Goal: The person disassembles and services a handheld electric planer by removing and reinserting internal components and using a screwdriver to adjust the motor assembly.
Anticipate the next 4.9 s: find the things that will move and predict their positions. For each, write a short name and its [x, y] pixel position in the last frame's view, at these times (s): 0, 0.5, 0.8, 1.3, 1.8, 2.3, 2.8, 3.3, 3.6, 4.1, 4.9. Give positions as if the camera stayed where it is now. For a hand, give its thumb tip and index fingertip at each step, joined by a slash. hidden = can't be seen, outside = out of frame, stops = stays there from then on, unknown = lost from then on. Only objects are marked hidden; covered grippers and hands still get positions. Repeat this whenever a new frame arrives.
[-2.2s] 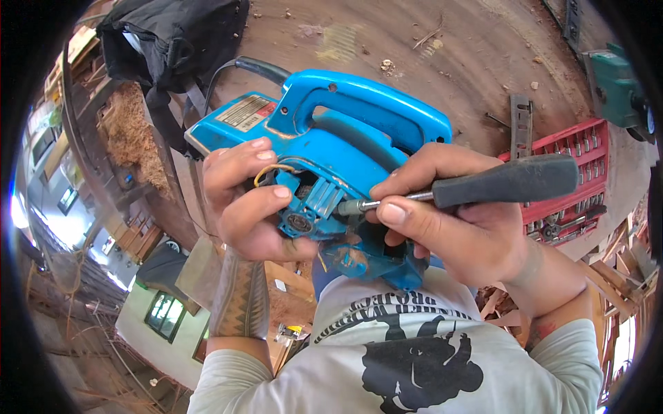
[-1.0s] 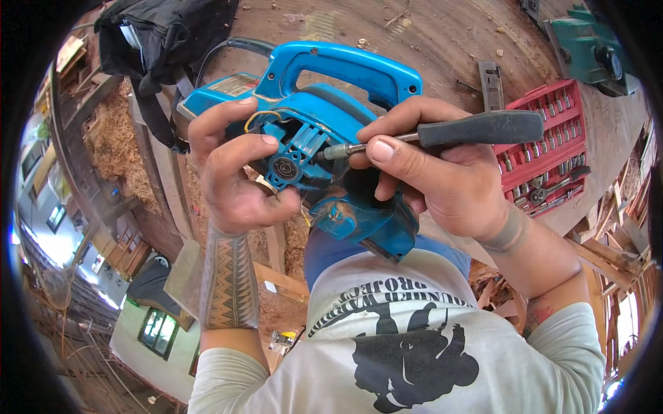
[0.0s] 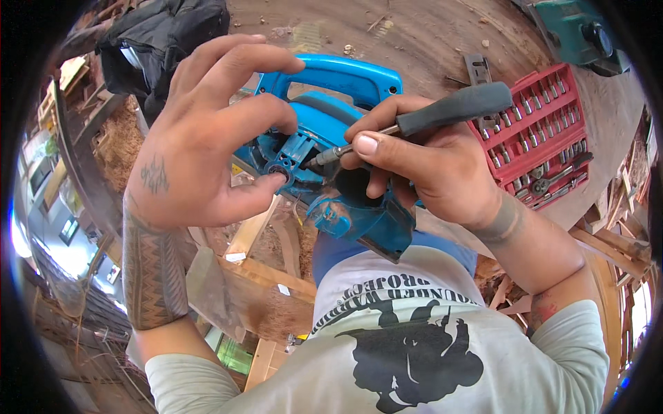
blue electric planer: [321, 140] [321, 140] [316, 140] [310, 134] [309, 136] [304, 143] [303, 147] [327, 152] [336, 150] [365, 144] hidden
black-handled screwdriver: [414, 122] [480, 123] [478, 106] [456, 117] [452, 124] [447, 122] [449, 116] [454, 101] stops
left hand: [253, 172]/[268, 131] [242, 174]/[241, 133] [218, 149]/[193, 118] [237, 135]/[214, 109] [222, 139]/[210, 123] [213, 134]/[205, 119] [225, 114]/[213, 105] [255, 92]/[246, 88] [224, 136]/[209, 129] [292, 124]/[347, 117] [90, 317]/[44, 299]
right hand: [358, 139]/[353, 140] [433, 135]/[428, 143] [462, 126]/[474, 142] [457, 138]/[472, 152] [453, 156]/[469, 159] [450, 154]/[463, 157] [453, 146]/[462, 149] [458, 128]/[465, 130] [460, 117]/[475, 107] [394, 42]/[404, 64] unknown

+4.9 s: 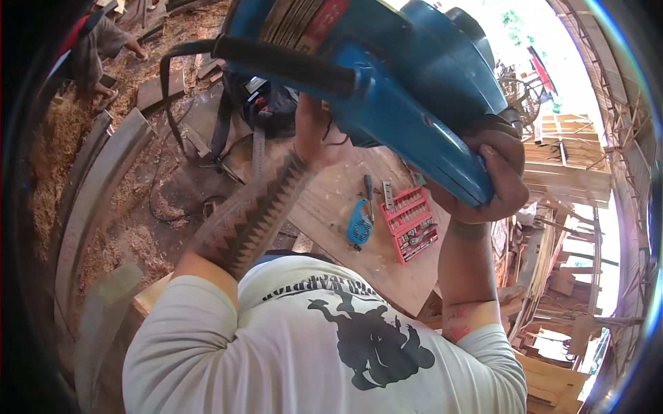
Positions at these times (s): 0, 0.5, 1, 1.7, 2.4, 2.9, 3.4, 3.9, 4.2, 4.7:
blue electric planer: [399, 78] [398, 91] [373, 163] [458, 146] [325, 167] [323, 175] [319, 180] [323, 179] [336, 170] [336, 170]
left hand: [324, 102]/[345, 75] [333, 66]/[362, 53] [344, 115]/[379, 120] [320, 109]/[354, 121] [273, 131]/[294, 139] [287, 136]/[305, 150] [282, 137]/[273, 134] [285, 137]/[279, 139] [280, 130]/[276, 125] [382, 181]/[386, 161]
right hand: [421, 175]/[485, 146] [416, 165]/[459, 156] [391, 154]/[391, 136] [416, 110]/[408, 73] [321, 164]/[324, 178] [338, 162]/[324, 184] [343, 149]/[342, 161] [343, 157]/[343, 158] [353, 163]/[352, 161] [405, 181]/[401, 155]

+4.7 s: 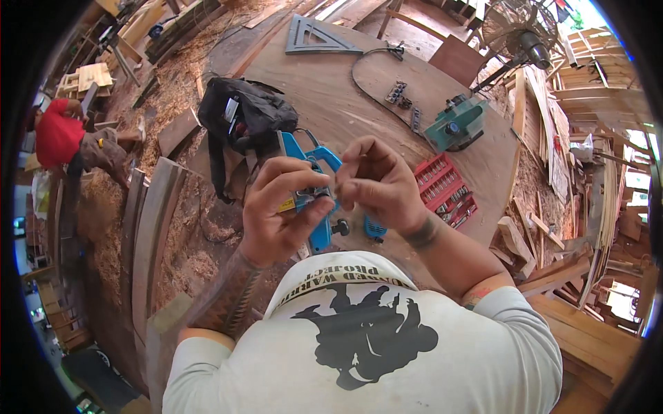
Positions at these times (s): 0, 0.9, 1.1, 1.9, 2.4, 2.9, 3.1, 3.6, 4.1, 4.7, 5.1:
small carbon brush: [319, 193] [304, 249] [304, 248] [314, 241] [316, 226] hidden hidden hidden [294, 198] [284, 206] [292, 201]
left hand: [325, 197]/[320, 176] [308, 259]/[298, 238] [308, 259]/[298, 237] [313, 254]/[306, 237] [314, 231]/[312, 226] [314, 267]/[320, 267] [302, 205]/[303, 203] [313, 267]/[314, 265] [294, 202]/[292, 191] [289, 206]/[287, 201] [291, 203]/[289, 198]
right hand: [350, 189]/[345, 157] [328, 254]/[318, 195] [325, 251]/[316, 198] [334, 247]/[338, 194] [324, 230]/[333, 192] [375, 184]/[377, 182] [375, 179]/[376, 180] [375, 177]/[377, 172] [359, 175]/[360, 169] [357, 178]/[359, 174] [359, 180]/[361, 175]

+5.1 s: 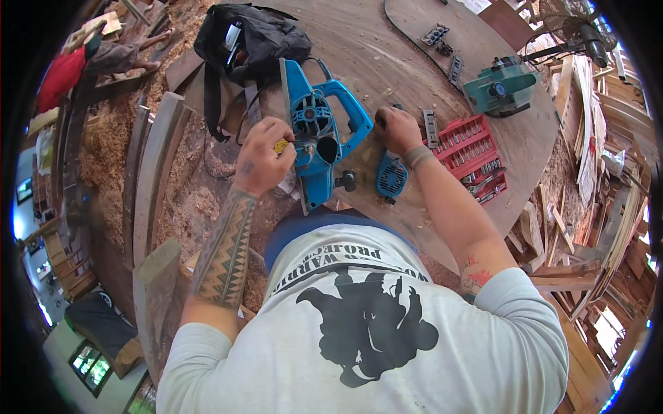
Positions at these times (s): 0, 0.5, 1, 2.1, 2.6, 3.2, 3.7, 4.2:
steel try square with yellow handle: [256, 116] [256, 116] hidden [261, 136] [209, 182] [350, 176] [335, 173] [343, 151]
left hand: [288, 146]/[286, 139] [308, 136]/[297, 123] [307, 134]/[304, 101] [271, 139]/[250, 134] [215, 205]/[214, 197] [343, 246]/[350, 233] [300, 150]/[302, 133] [308, 152]/[300, 133]
right hand: [377, 126]/[380, 121] [381, 117]/[385, 113] [408, 103]/[408, 107] [403, 120]/[408, 119] [408, 128]/[412, 124] [360, 188]/[371, 191] [343, 181]/[362, 178] [354, 157]/[371, 154]

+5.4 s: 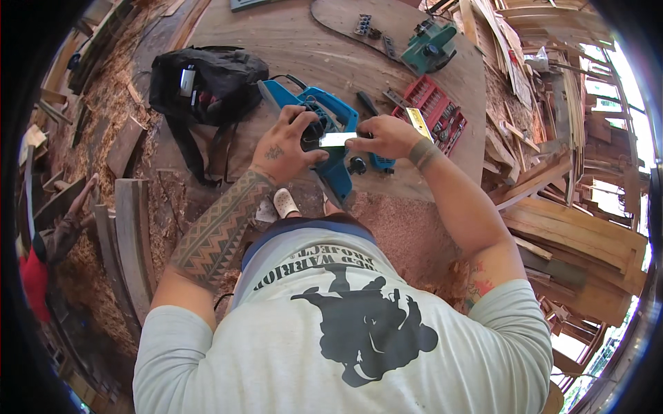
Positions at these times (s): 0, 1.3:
steel try square with yellow handle: [360, 138] [349, 154]
right hand: [349, 145]/[363, 142] [335, 158]/[345, 160]

